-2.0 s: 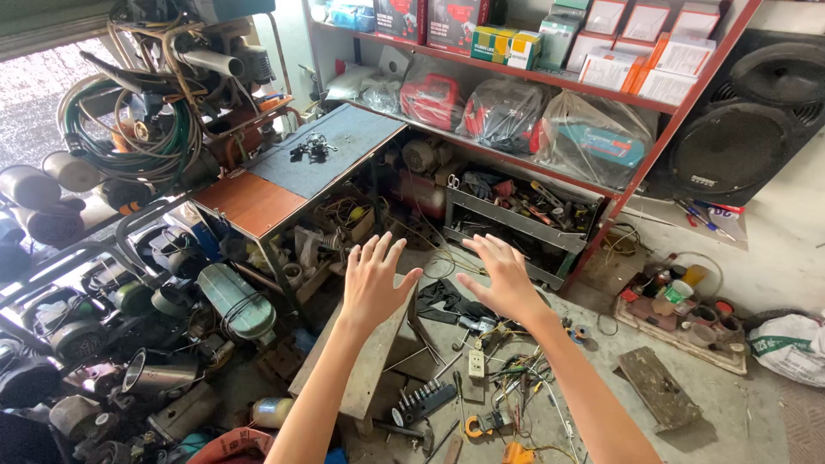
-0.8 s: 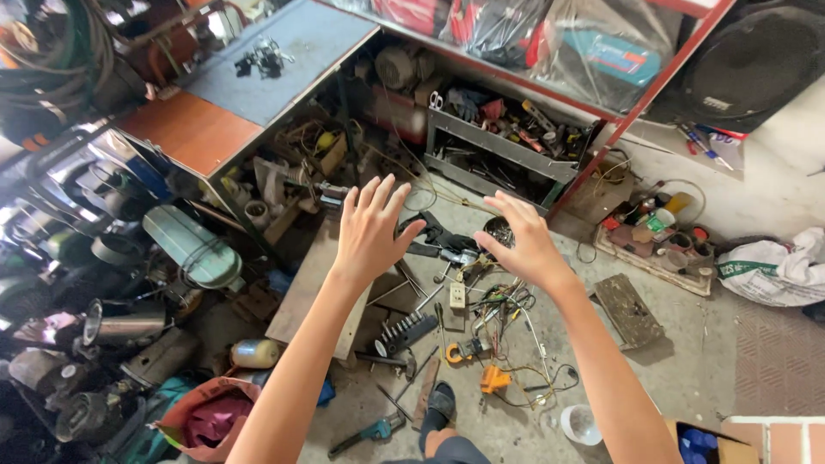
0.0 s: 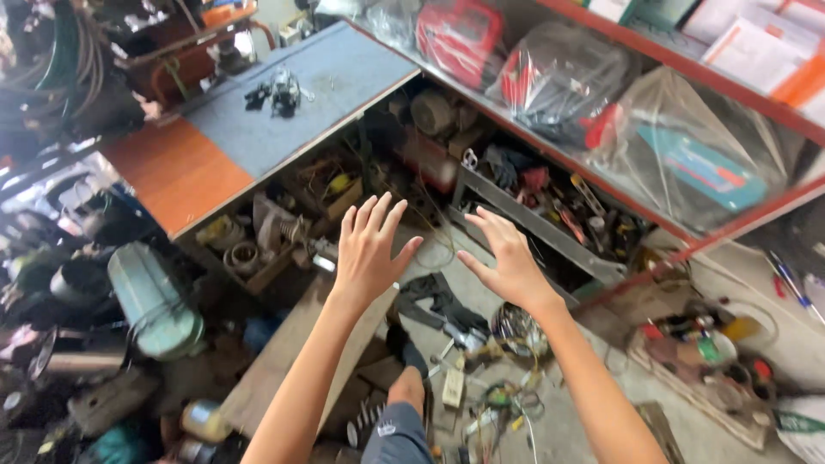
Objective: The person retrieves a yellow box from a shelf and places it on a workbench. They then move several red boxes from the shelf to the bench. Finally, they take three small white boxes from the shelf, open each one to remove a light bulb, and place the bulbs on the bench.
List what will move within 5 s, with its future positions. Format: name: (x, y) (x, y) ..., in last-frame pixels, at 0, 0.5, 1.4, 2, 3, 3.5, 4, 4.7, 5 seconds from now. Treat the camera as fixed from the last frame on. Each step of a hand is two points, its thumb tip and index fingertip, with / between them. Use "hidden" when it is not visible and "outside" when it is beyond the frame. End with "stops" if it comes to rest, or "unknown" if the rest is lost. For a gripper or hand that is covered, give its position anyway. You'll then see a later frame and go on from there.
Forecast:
yellow and green cylinder lock box: outside outside outside outside outside (363, 15) (365, 34) stops
small metal screws: hidden (337, 83) (337, 83) (337, 83) (337, 83) (337, 83) (337, 83) (339, 100) (344, 111)
left hand: (417, 239)/(400, 200) (468, 68)/(460, 25) outside outside (410, 4)/outside (343, 30)/outside (346, 45)/(365, 19) (336, 99)/(328, 97) (341, 114)/(335, 114)
right hand: (461, 256)/(469, 216) (483, 88)/(495, 54) outside outside (446, 1)/outside (373, 39)/outside (368, 52)/(377, 13) (347, 92)/(345, 96) (353, 102)/(348, 112)

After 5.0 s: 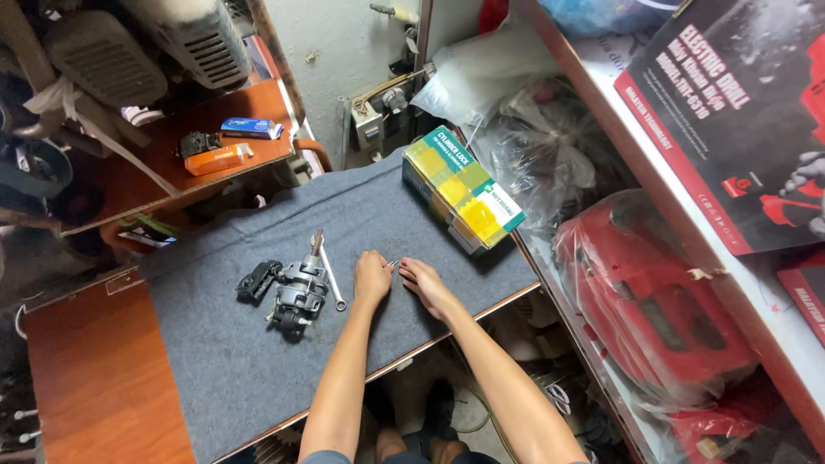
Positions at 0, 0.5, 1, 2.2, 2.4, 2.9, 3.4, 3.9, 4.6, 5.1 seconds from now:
grey and black power tool motor assembly: (291, 293) (291, 293) (291, 293) (291, 293) (287, 280) (256, 281) (218, 296) outside outside outside
silver combination wrench: (331, 277) (331, 277) (331, 277) (331, 277) (331, 277) (318, 263) (281, 271) (160, 455) outside outside
small metal screws: (394, 267) (398, 247) (423, 238) (387, 258) hidden hidden hidden hidden hidden hidden
left hand: (389, 264)/(381, 262) (390, 234)/(390, 235) (386, 273)/(382, 275) (334, 257)/(302, 243) (335, 294)/(299, 263) (309, 287)/(265, 261) (287, 292)/(235, 268) (216, 413)/(119, 433) outside outside
right hand: (410, 262)/(401, 261) (406, 225)/(382, 236) (418, 239)/(399, 246) (392, 235)/(385, 249) (381, 245)/(380, 263) (335, 282)/(356, 291) (313, 272)/(322, 290) (226, 378)/(255, 386) outside outside

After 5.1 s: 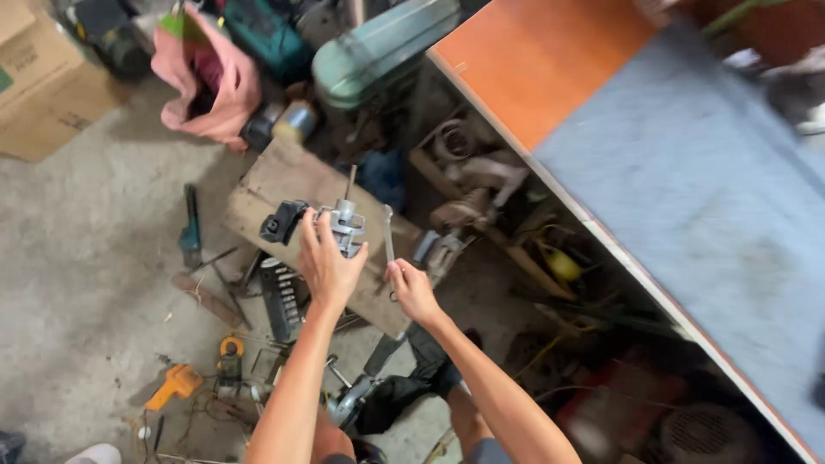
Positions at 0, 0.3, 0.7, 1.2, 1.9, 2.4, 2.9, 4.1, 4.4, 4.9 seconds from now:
grey and black power tool motor assembly: (322, 227) (317, 242) (321, 248) (315, 261) (315, 261) (315, 261) hidden hidden hidden hidden
silver combination wrench: (389, 245) (365, 242) (358, 241) (351, 254) (351, 254) (351, 254) hidden hidden hidden hidden
left hand: (364, 247)/(326, 212) (354, 256)/(325, 232) (357, 256)/(330, 235) (361, 260)/(343, 234) (384, 275)/(385, 242) (648, 352)/(753, 308) outside unknown
right hand: (391, 267)/(389, 281) (375, 258)/(376, 268) (366, 252)/(371, 259) (378, 256)/(383, 249) (393, 275)/(390, 255) (684, 379)/(784, 355) outside unknown

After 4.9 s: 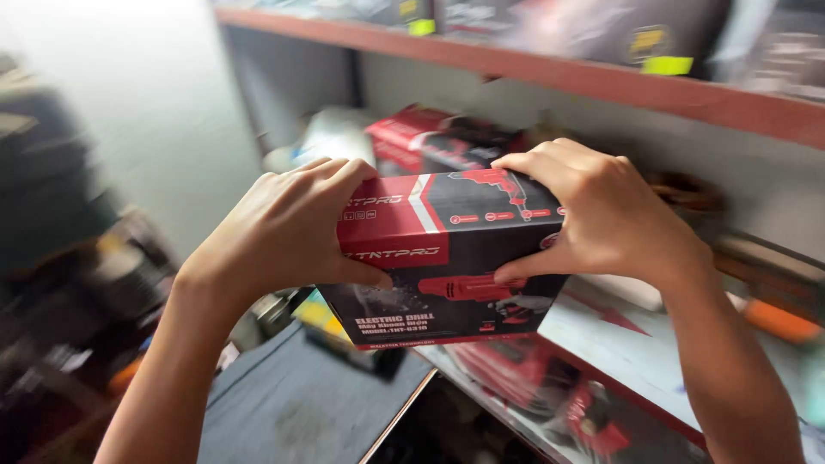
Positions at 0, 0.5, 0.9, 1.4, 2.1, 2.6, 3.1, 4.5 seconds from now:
red and black electric drill box: (445, 258) (70, 463) outside outside outside outside stops
red and black electric drill box: (432, 144) (432, 144) (432, 144) (432, 144) (432, 144) (432, 144) (432, 144) (342, 226)
left hand: (380, 280)/(363, 183) outside outside outside outside outside (330, 292)/(327, 233) (340, 240)/(328, 179)
right hand: (501, 275)/(503, 162) (177, 423)/(120, 357) outside outside outside outside/(31, 461) (343, 313)/(335, 250) (412, 264)/(433, 198)

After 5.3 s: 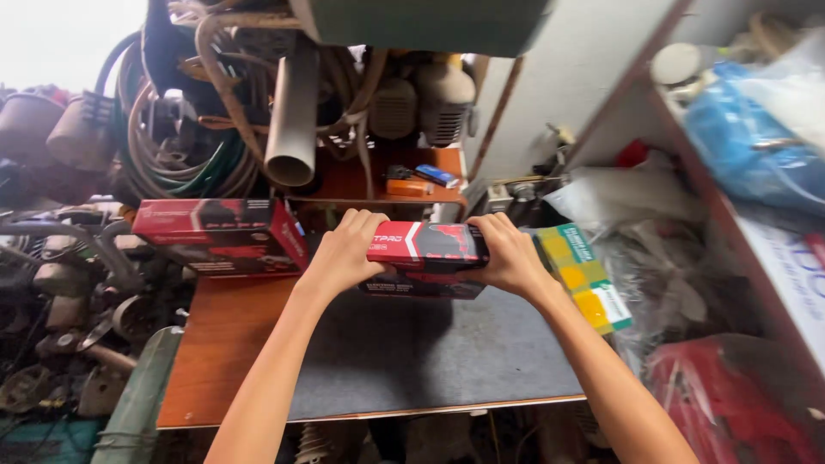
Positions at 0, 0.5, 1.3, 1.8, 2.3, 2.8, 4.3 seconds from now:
red and black electric drill box: (423, 258) (348, 232) (347, 238) (349, 238) (352, 242) (325, 254) (325, 254)
left hand: (389, 271)/(387, 221) (329, 245)/(324, 200) (330, 261)/(331, 204) (328, 257)/(331, 211) (328, 266)/(344, 204) (429, 251)/(441, 198) outside
right hand: (461, 276)/(469, 223) (383, 245)/(393, 200) (394, 250)/(393, 197) (394, 252)/(397, 209) (390, 259)/(390, 203) (462, 253)/(468, 194) outside

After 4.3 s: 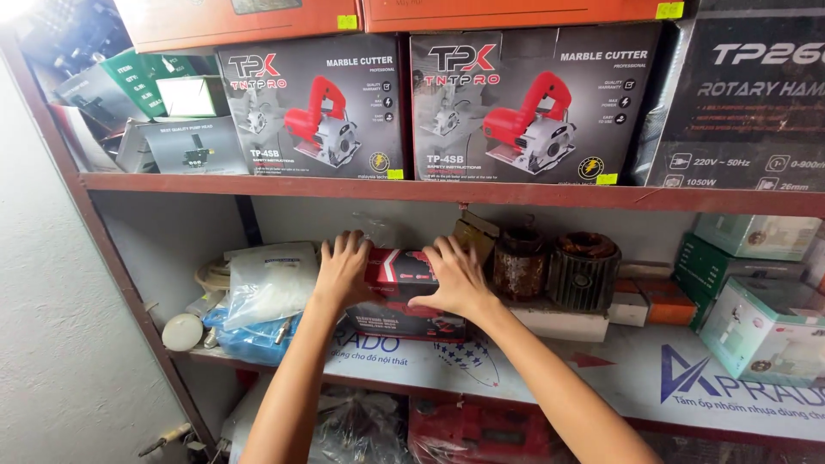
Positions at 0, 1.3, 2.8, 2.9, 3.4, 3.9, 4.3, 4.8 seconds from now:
red and black electric drill box: (402, 294) outside outside outside outside outside outside hidden
left hand: (379, 305)/(367, 239) outside outside outside outside outside outside/(508, 432) outside/(811, 405)
right hand: (416, 307)/(427, 252) outside outside outside outside outside outside/(541, 460) outside

